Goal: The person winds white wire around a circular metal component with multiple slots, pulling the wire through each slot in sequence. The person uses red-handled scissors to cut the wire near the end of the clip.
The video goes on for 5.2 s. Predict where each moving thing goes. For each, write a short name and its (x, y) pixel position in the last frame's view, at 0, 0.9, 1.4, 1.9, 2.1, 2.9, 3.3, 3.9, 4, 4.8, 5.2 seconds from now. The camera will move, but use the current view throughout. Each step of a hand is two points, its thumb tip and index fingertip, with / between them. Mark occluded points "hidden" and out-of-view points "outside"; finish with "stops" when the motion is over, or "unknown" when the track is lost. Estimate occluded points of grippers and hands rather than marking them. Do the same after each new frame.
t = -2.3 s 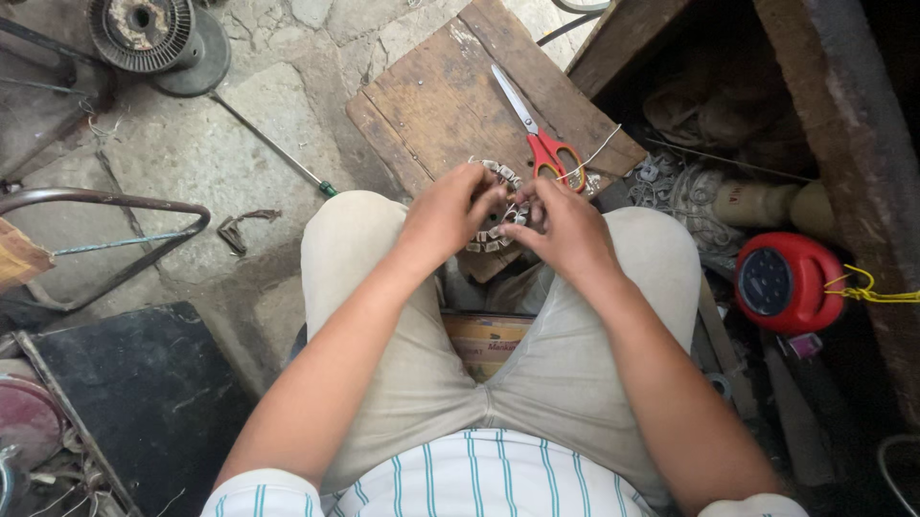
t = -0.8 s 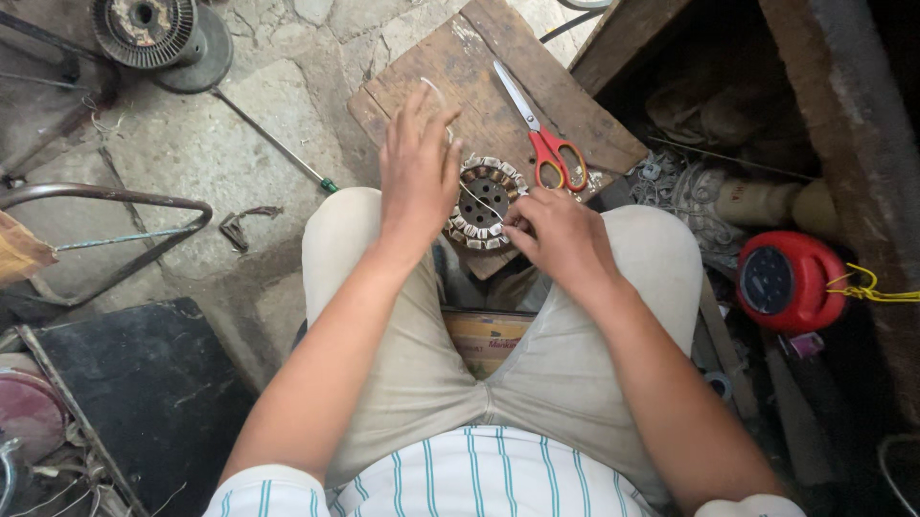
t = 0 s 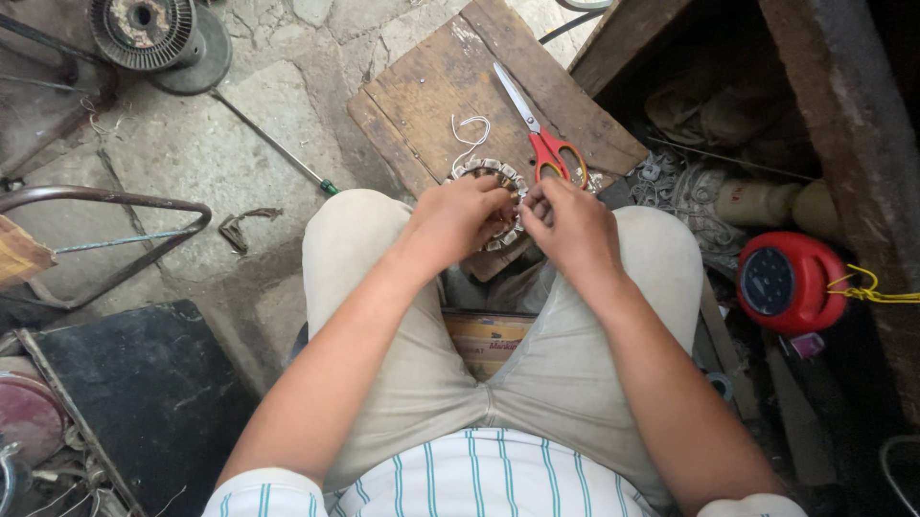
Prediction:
white string: (463, 155) (463, 153) (460, 154) (461, 156) (462, 155) (462, 155) (468, 156) (464, 168) (463, 157) (364, 172) (327, 188)
left hand: (504, 224)/(504, 213) (504, 226)/(505, 200) (511, 229)/(523, 200) (508, 218)/(512, 200) (506, 217)/(509, 200) (496, 233)/(504, 200) (509, 225)/(503, 214) (432, 107)/(432, 165) (408, 94)/(408, 158) (222, 82)/(248, 90) (76, 135)/(79, 134)
right hand: (522, 210)/(534, 205) (524, 205)/(533, 198) (528, 205)/(533, 193) (523, 218)/(527, 202) (518, 228)/(526, 212) (510, 221)/(518, 216) (524, 193)/(528, 192) (536, 180)/(526, 208) (570, 164)/(548, 212) (506, 232)/(511, 224) (503, 235)/(510, 230)

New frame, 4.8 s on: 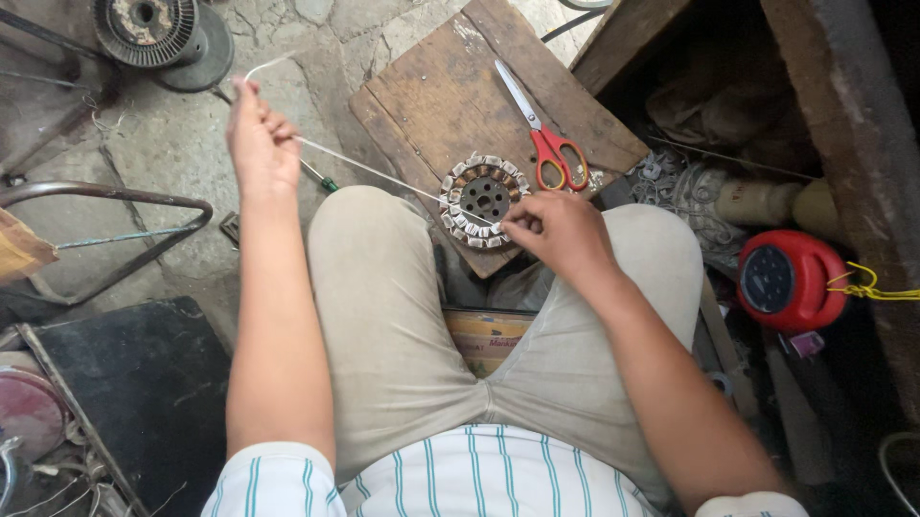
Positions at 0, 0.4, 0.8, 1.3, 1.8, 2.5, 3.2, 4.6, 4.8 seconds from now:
white string: (367, 169) (330, 186) (436, 212) (401, 199) (398, 200) (400, 197) (399, 194) (508, 215) (533, 193)
left hand: (226, 81)/(252, 88) (82, 132)/(86, 132) (461, 160)/(463, 143) (480, 231)/(500, 223) (486, 227)/(503, 220) (487, 225)/(499, 221) (488, 204)/(489, 192) (491, 217)/(487, 204) (485, 221)/(484, 208)
right hand: (507, 230)/(512, 222) (504, 233)/(511, 228) (504, 235)/(505, 231) (519, 213)/(523, 207) (518, 215)/(522, 210) (526, 202)/(529, 193) (503, 233)/(511, 223) (526, 187)/(521, 224) (597, 156)/(563, 205)

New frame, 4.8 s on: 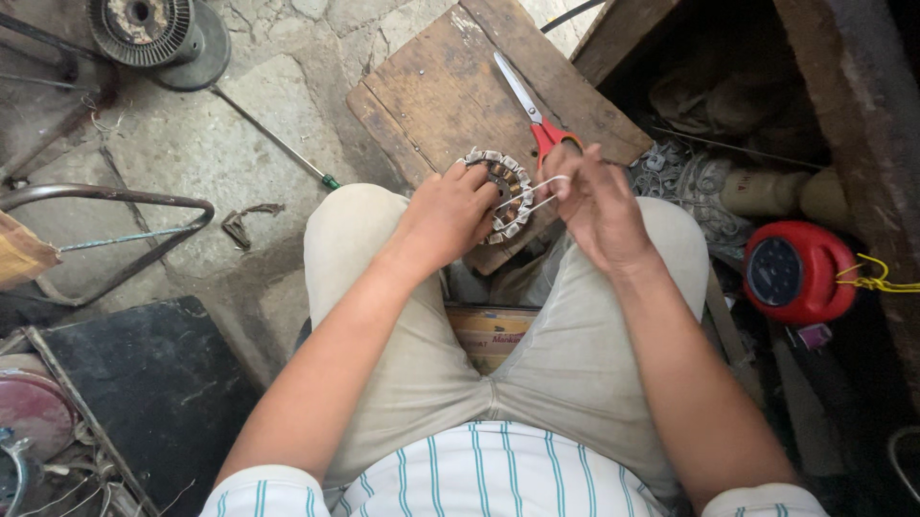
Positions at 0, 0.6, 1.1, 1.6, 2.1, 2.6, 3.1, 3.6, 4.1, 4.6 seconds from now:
white string: (535, 190) (580, 178) (506, 233) (484, 182) (495, 181) (493, 177) (495, 176) (499, 177) (500, 131) (499, 130)
left hand: (487, 219)/(486, 205) (488, 217)/(487, 205) (505, 208)/(509, 208) (436, 110)/(441, 113) (484, 205)/(473, 188) (475, 162)/(468, 151) (472, 166)/(466, 156) (469, 165)/(463, 157) (492, 217)/(499, 197) (492, 227)/(505, 212)
right hand: (601, 151)/(566, 201) (713, 112)/(695, 66) (538, 173)/(536, 170) (518, 201)/(525, 196) (515, 230)/(515, 213) (486, 253)/(482, 223) (490, 254)/(487, 221) (517, 187)/(528, 154) (525, 191)/(522, 179) (525, 193)/(525, 180)

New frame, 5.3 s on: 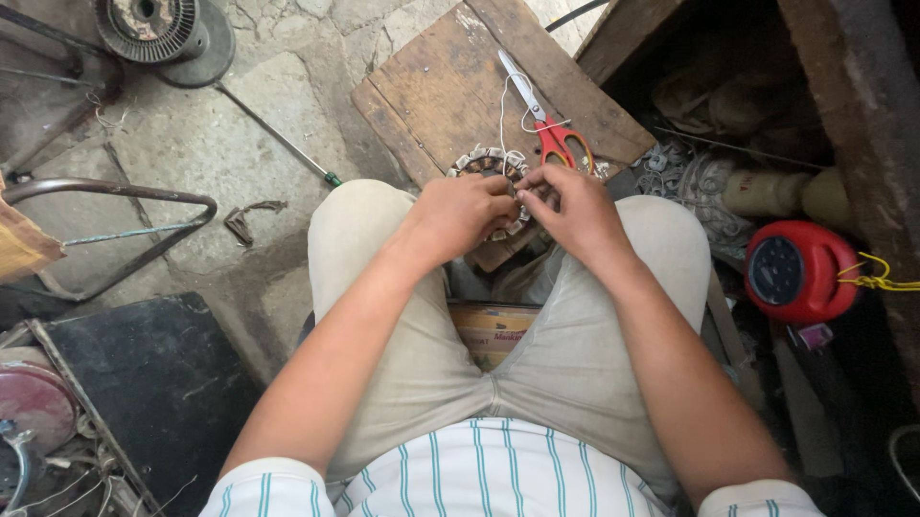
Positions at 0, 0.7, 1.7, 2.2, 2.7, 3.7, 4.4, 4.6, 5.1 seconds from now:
white string: (502, 129) (505, 130) (555, 161) (441, 172) (433, 162) (471, 190) (496, 227) (479, 214) (403, 185)
left hand: (502, 222)/(506, 217) (495, 192)/(489, 182) (511, 186)/(504, 183) (426, 103)/(438, 121) (425, 106)/(430, 81) (462, 150)/(469, 112) (504, 234)/(495, 221) (494, 191)/(487, 208) (325, 103)/(303, 92)
right hand: (522, 196)/(524, 186) (507, 231)/(510, 225) (632, 142)/(592, 162) (535, 178)/(531, 157) (508, 229)/(514, 220) (508, 227)/(516, 222) (519, 196)/(522, 201) (515, 203)/(521, 202) (510, 224)/(516, 216)

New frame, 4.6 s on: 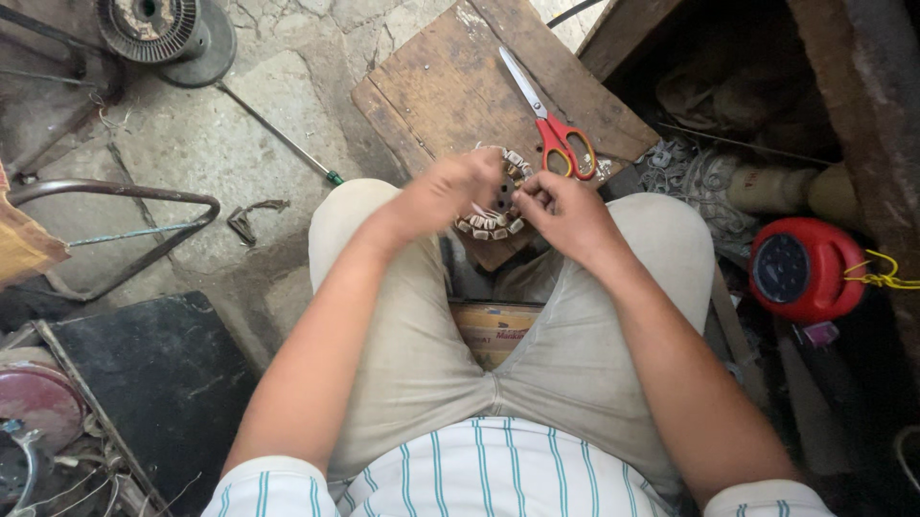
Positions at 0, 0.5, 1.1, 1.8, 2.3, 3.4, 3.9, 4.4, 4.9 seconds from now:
white string: (479, 211) (403, 181) (505, 216) (497, 220) (444, 189) (381, 144) (385, 149) (386, 150) (383, 170)
left hand: (493, 188)/(486, 205) (323, 99)/(301, 88) (491, 217)/(509, 204) (497, 233)/(500, 212) (382, 113)/(411, 194) (486, 218)/(499, 209) (496, 208)/(493, 191) (510, 228)/(501, 218) (309, 51)/(255, 49)
right hand: (515, 199)/(521, 198) (511, 220)/(517, 212) (540, 158)/(540, 161) (524, 180)/(525, 179) (523, 180)/(524, 179) (549, 149)/(547, 151) (527, 169)/(529, 170) (523, 173)/(521, 173) (511, 184)/(510, 180)

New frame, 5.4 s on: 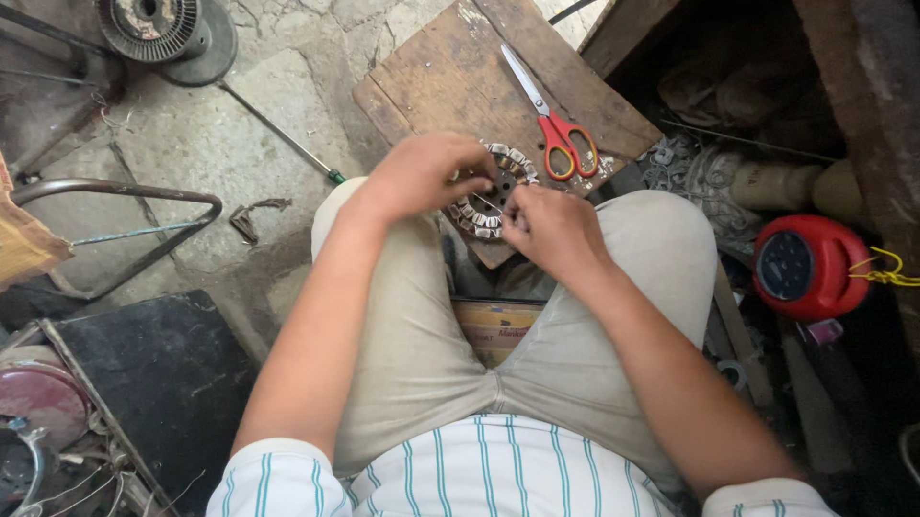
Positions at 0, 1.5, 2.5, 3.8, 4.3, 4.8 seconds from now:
white string: (486, 201) hidden (485, 200) (443, 142) (433, 170) (408, 119)
left hand: (485, 186)/(489, 170) (511, 214)/(492, 225) (486, 160)/(482, 144) (302, 56)/(366, 70) (420, 117)/(413, 83) (472, 175)/(446, 159)
right hand: (504, 219)/(515, 215) (528, 163)/(525, 168) (516, 201)/(523, 198) (527, 181)/(530, 174) (507, 224)/(511, 214) (511, 222)/(517, 212)

